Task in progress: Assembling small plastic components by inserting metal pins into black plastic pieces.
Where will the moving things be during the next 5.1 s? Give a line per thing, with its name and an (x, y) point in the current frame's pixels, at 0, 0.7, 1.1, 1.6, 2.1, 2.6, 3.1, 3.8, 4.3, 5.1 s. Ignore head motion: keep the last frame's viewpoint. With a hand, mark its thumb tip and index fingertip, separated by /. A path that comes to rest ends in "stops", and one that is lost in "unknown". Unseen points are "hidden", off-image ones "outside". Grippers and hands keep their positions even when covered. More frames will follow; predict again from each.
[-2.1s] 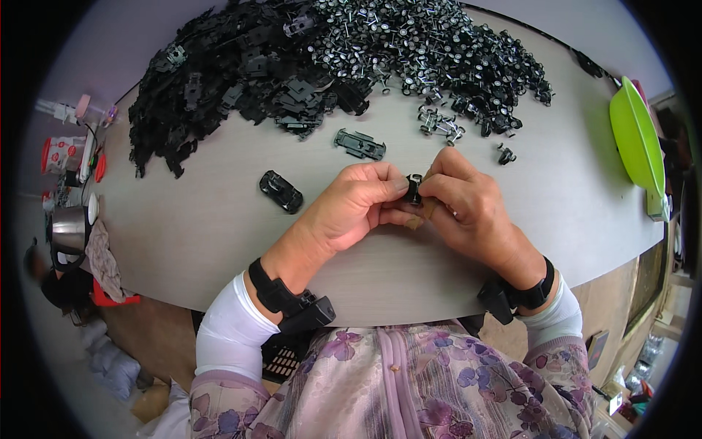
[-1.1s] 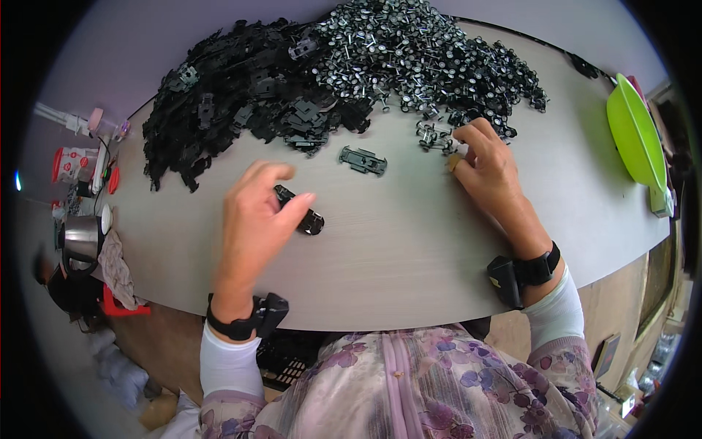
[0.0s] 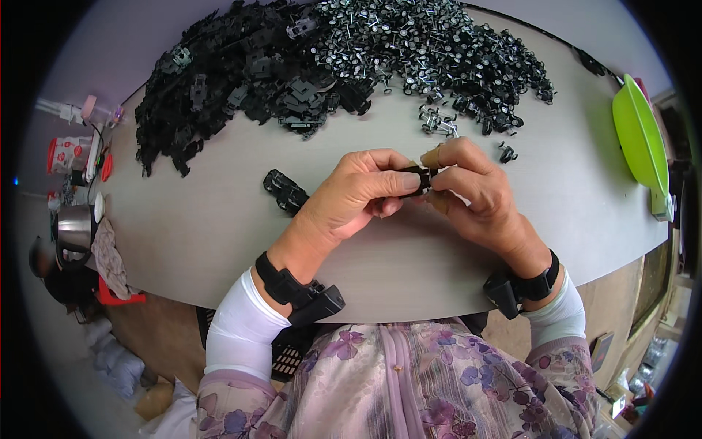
black toy car chassis: (407, 181) (412, 186) (414, 182) (414, 184) (417, 193) (337, 212) (276, 201) stops
black toy car chassis: hidden hidden hidden hidden hidden hidden hidden hidden (378, 164) (405, 191)
small black wheeled axle unit: (507, 153) (503, 153) (491, 148) (427, 182) (425, 192) hidden hidden hidden hidden hidden
metal axle pin with wheels: hidden hidden hidden hidden hidden hidden hidden (445, 152) (438, 160) (420, 185)
left hand: (414, 178)/(414, 177) (410, 181)/(417, 182) (404, 153)/(425, 173) (409, 163)/(429, 181) (417, 168)/(421, 194) (346, 210)/(326, 209) (285, 145)/(276, 137) (307, 94)/(311, 87) (377, 142)/(382, 154) (404, 178)/(408, 178)
right hand: (431, 196)/(436, 189) (501, 157)/(505, 150) (500, 157)/(493, 145) (440, 198)/(436, 187) (433, 206)/(434, 200) (456, 160)/(452, 142) (469, 141)/(457, 122) (452, 162)/(447, 145) (443, 171)/(437, 152) (432, 197)/(426, 183)

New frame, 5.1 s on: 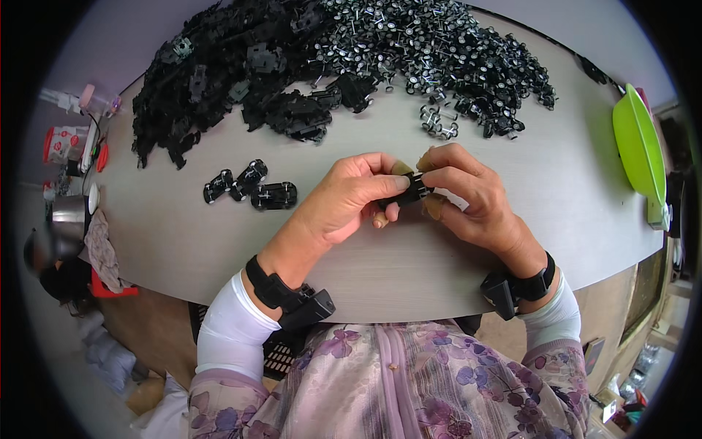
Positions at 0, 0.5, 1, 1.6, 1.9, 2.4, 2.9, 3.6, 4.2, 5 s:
black toy car chassis: (405, 190) (403, 196) (406, 189) (401, 184) (404, 181) (400, 195) (409, 195) (303, 209) hidden hidden
small black wheeled axle unit: hidden hidden (489, 131) (480, 163) (487, 164) (414, 193) (416, 195) hidden hidden hidden
left hand: (404, 177)/(408, 177) (401, 178)/(407, 185) (403, 177)/(405, 182) (399, 166)/(406, 181) (397, 162)/(414, 174) (400, 180)/(422, 178) (408, 178)/(403, 198) (305, 212)/(277, 208) (312, 119)/(305, 100) (321, 115)/(319, 96)
right hand: (432, 198)/(427, 183) (423, 206)/(428, 206) (490, 139)/(487, 127) (480, 166)/(487, 156) (494, 170)/(486, 152) (430, 206)/(426, 199) (437, 207)/(430, 201) (462, 151)/(458, 132) (445, 142)/(444, 123) (458, 148)/(454, 135)

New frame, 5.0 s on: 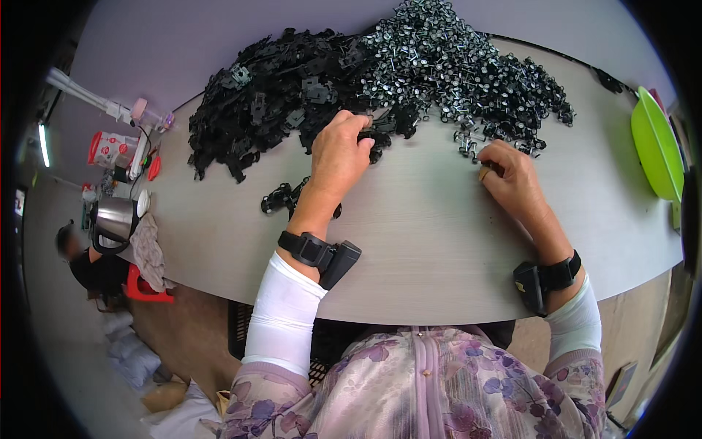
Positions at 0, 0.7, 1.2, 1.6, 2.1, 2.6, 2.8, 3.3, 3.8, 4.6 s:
black toy car chassis: hidden (441, 190) (447, 205) (448, 207) (451, 203) (449, 204) (449, 204) (454, 198) (452, 200) (429, 213)
small black wheeled axle unit: hidden hidden hidden hidden (520, 160) (508, 181) (499, 180) (481, 185) (456, 198) hidden
left hand: (370, 142)/(369, 126) (438, 188)/(440, 186) (447, 196)/(451, 197) (447, 191)/(450, 199) (446, 191)/(455, 192) (446, 189)/(455, 192) (447, 188)/(455, 191) (439, 170)/(460, 188) (445, 184)/(456, 196) (435, 216)/(414, 211)
right hand: (489, 170)/(485, 158) (482, 198)/(478, 179) (466, 216)/(466, 199) (459, 226)/(459, 208) (529, 162)/(524, 151) (524, 175)/(506, 155) (516, 184)/(497, 167) (488, 193)/(485, 183) (473, 204)/(470, 199) (467, 212)/(458, 200)

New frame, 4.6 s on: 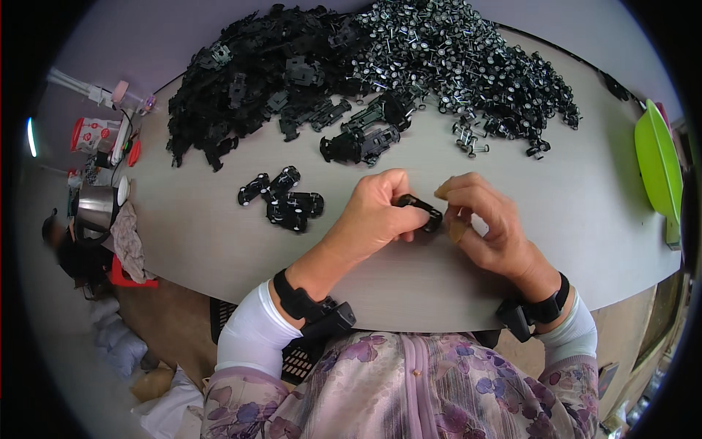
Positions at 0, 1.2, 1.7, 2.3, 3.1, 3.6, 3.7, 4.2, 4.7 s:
black toy car chassis: (419, 212) (315, 196) stops
metal axle pin with wheels: hidden (481, 168) (484, 185) (452, 205) (448, 205) (445, 205) (443, 204) (448, 206) hidden
small black wheeled axle unit: hidden hidden hidden hidden hidden (529, 162) (520, 178) (515, 182) (449, 204)
left hand: (425, 216)/(403, 209) (440, 189)/(442, 185) (431, 188)/(432, 186) (437, 194)/(443, 196) (436, 197)/(442, 205) (431, 189)/(440, 189) (430, 190)/(438, 191) (431, 181)/(443, 190) (429, 177)/(449, 191)
right hand: (462, 214)/(453, 201) (490, 181)/(488, 169) (487, 195)/(484, 179) (454, 220)/(457, 201) (451, 222)/(455, 216) (539, 167)/(533, 158) (537, 172)/(531, 165) (525, 189)/(519, 184) (466, 217)/(458, 205)

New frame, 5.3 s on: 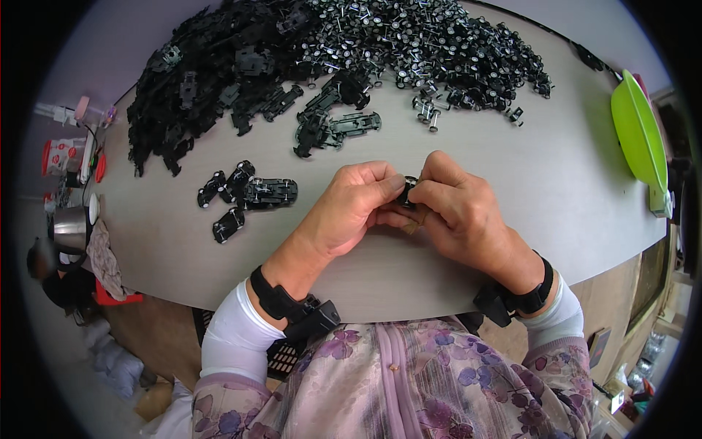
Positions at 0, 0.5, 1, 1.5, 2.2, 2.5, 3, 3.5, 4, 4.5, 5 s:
black toy car chassis: (404, 192) (327, 201) (286, 198) (250, 196) stops
black toy car chassis: hidden hidden hidden (348, 138) (398, 186) (397, 192) (399, 183) (398, 184) (403, 181) (400, 184) (403, 196)
small black wheeled axle unit: hidden hidden hidden hidden hidden hidden hidden (456, 135) (434, 160) (409, 182) (405, 196)
left hand: (401, 171)/(404, 192) (332, 200)/(310, 201) (287, 157)/(275, 137) (344, 134)/(342, 126) (397, 176)/(402, 178) (394, 180)/(398, 182) (397, 177)/(400, 179) (397, 175)/(406, 173) (393, 157)/(413, 170) (393, 164)/(404, 179) (405, 172)/(402, 192)
right hand: (425, 206)/(418, 198) (435, 162)/(425, 142) (456, 144)/(449, 131) (452, 152)/(451, 143) (429, 197)/(431, 194) (419, 209)/(420, 207) (479, 125)/(469, 108) (470, 133)/(472, 127) (452, 172)/(445, 162) (428, 193)/(423, 187) (424, 201)/(415, 191)

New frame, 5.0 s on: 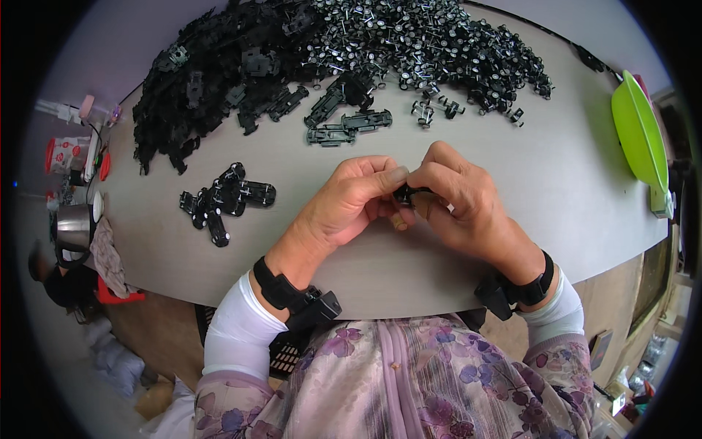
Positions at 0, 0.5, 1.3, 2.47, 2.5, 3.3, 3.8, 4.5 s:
black toy car chassis: (404, 194) (311, 203) (272, 181) stops
black toy car chassis: (331, 135) (331, 135) hidden (411, 183) (410, 183) (415, 204) (406, 180) (409, 184)
black toy car chassis: (367, 120) (367, 120) (372, 122) (408, 218) (408, 218) (387, 165) (372, 143) (372, 143)
small black wheeled axle unit: (451, 109) (451, 109) (451, 109) (451, 109) (451, 109) (451, 109) (463, 135) (419, 181)
left hand: (406, 170)/(403, 190) (310, 207)/(284, 203) (363, 133)/(362, 110) (411, 182)/(412, 183) (409, 178)/(412, 181) (417, 202)/(420, 205) (403, 163)/(414, 168) (393, 152)/(422, 170)
right hand: (424, 199)/(416, 189) (449, 135)/(441, 116) (448, 155)/(447, 146) (436, 196)/(439, 191) (435, 197)/(439, 192) (469, 128)/(461, 112) (475, 138)/(466, 128) (439, 187)/(429, 178)

